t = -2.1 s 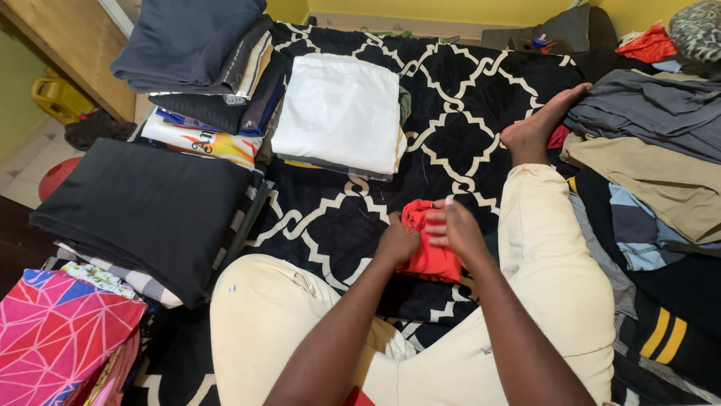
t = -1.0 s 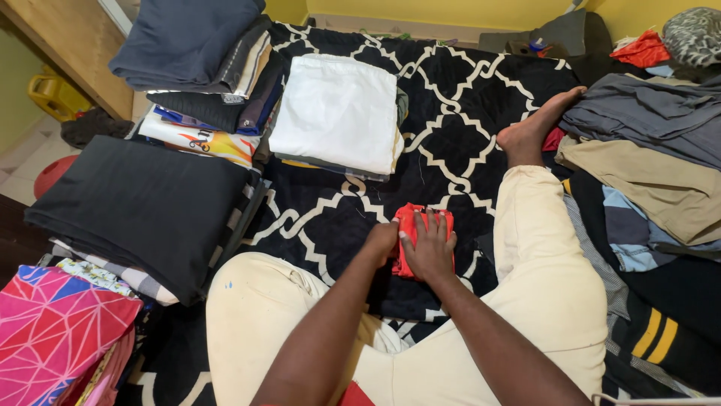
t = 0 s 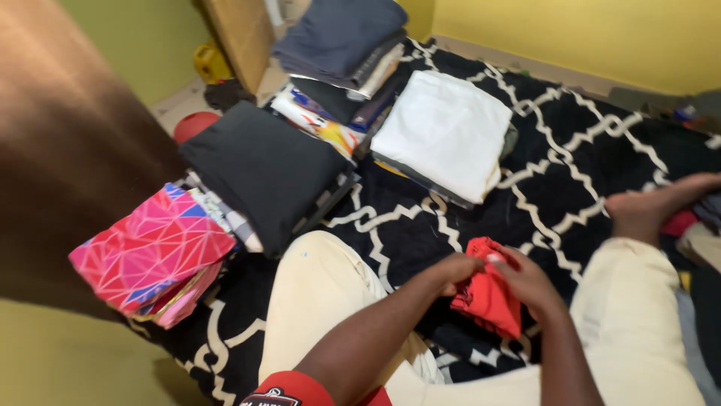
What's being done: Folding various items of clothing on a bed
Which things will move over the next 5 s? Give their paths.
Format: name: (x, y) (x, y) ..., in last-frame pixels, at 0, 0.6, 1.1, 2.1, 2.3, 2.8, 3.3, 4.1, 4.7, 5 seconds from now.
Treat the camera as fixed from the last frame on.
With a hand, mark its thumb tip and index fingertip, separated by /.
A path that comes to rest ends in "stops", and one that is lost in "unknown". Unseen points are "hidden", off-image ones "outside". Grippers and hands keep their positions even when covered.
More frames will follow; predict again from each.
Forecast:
red folded garment: (489, 289) (241, 253) (130, 251) (168, 250) (148, 244) (190, 232) hidden hidden hidden hidden
left hand: (486, 266)/(483, 271) (223, 235)/(234, 233) (139, 226)/(150, 223) (196, 214)/(169, 213) (177, 206)/(157, 206) (311, 225)/(317, 214) (476, 284)/(475, 286) (483, 294)/(483, 299) (480, 300)/(480, 304) (477, 303)/(477, 307)
right hand: (488, 261)/(495, 251) (509, 267)/(506, 264) unknown

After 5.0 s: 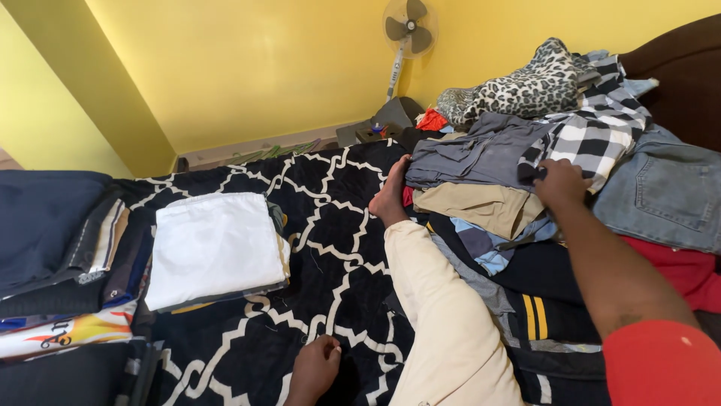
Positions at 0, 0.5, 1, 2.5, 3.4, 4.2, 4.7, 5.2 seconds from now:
black and white checkered pants: (586, 138) (590, 102) (499, 177) (448, 240) (423, 228) (431, 235) (394, 306) (351, 360)
left hand: (338, 348)/(340, 351) (341, 347)/(344, 349) (354, 332)/(341, 306) (357, 367)/(352, 310) (301, 319)/(295, 313) (306, 348)/(311, 340) outside (228, 347)/(236, 320)
right hand: (535, 182)/(542, 165) (587, 117)/(591, 106) (414, 227)/(408, 213) (376, 329)/(372, 316) (353, 355)/(362, 310) (372, 337)/(360, 328) (381, 196)/(398, 161) (395, 199)/(400, 166)

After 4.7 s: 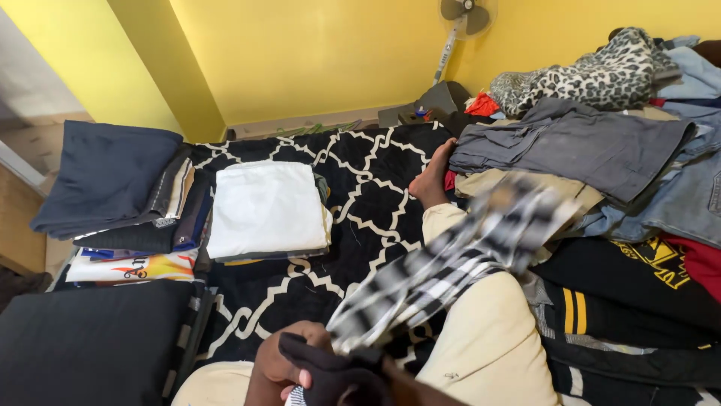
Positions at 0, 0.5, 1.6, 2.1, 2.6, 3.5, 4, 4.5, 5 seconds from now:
black and white checkered pants: (434, 276) (387, 321) (387, 330) (379, 324) (375, 316) (408, 301) stops
left hand: (308, 381)/(303, 362) (279, 295)/(286, 273) (266, 342)/(266, 327) (251, 320)/(239, 300) (253, 314)/(245, 315) (335, 293)/(329, 282) (354, 300)/(338, 280) (357, 304)/(367, 284) (374, 312)/(343, 276)
right hand: (424, 176)/(444, 143) (438, 181)/(446, 148) (424, 308)/(428, 301) (429, 309)/(425, 298) (427, 278)/(437, 270) (358, 289)/(368, 290) (368, 290)/(369, 292) (382, 279)/(361, 279) (367, 289)/(361, 277)

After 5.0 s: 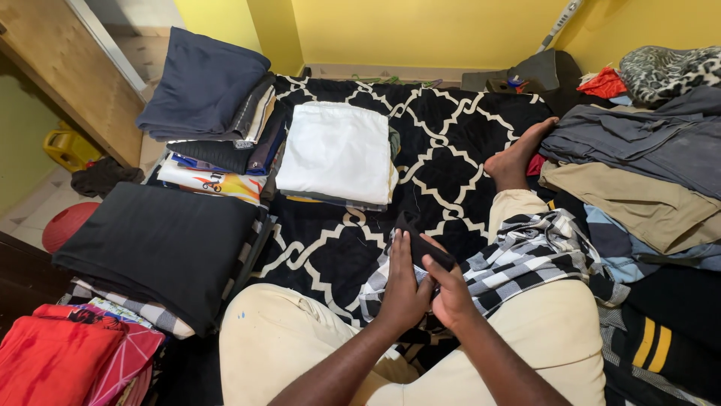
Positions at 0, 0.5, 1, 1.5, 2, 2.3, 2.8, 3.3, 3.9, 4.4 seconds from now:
black and white checkered pants: (473, 276) (430, 292) (430, 283) (429, 288) (421, 280) (425, 248) (368, 237) (411, 53) (504, 22) (447, 1)
left hand: (432, 278)/(407, 234) (387, 274)/(391, 217) (390, 243)/(392, 235) (398, 245)/(390, 228) (361, 225)/(384, 230) (400, 245)/(403, 249) (282, 249)/(278, 247) outside outside outside
right hand: (429, 253)/(424, 240) (448, 265)/(429, 253) (452, 250)/(440, 243) (453, 281)/(440, 260) (438, 256)/(423, 242) (433, 204)/(423, 191) (453, 140)/(460, 112) outside (488, 87)/(540, 55) (488, 132)/(530, 98)

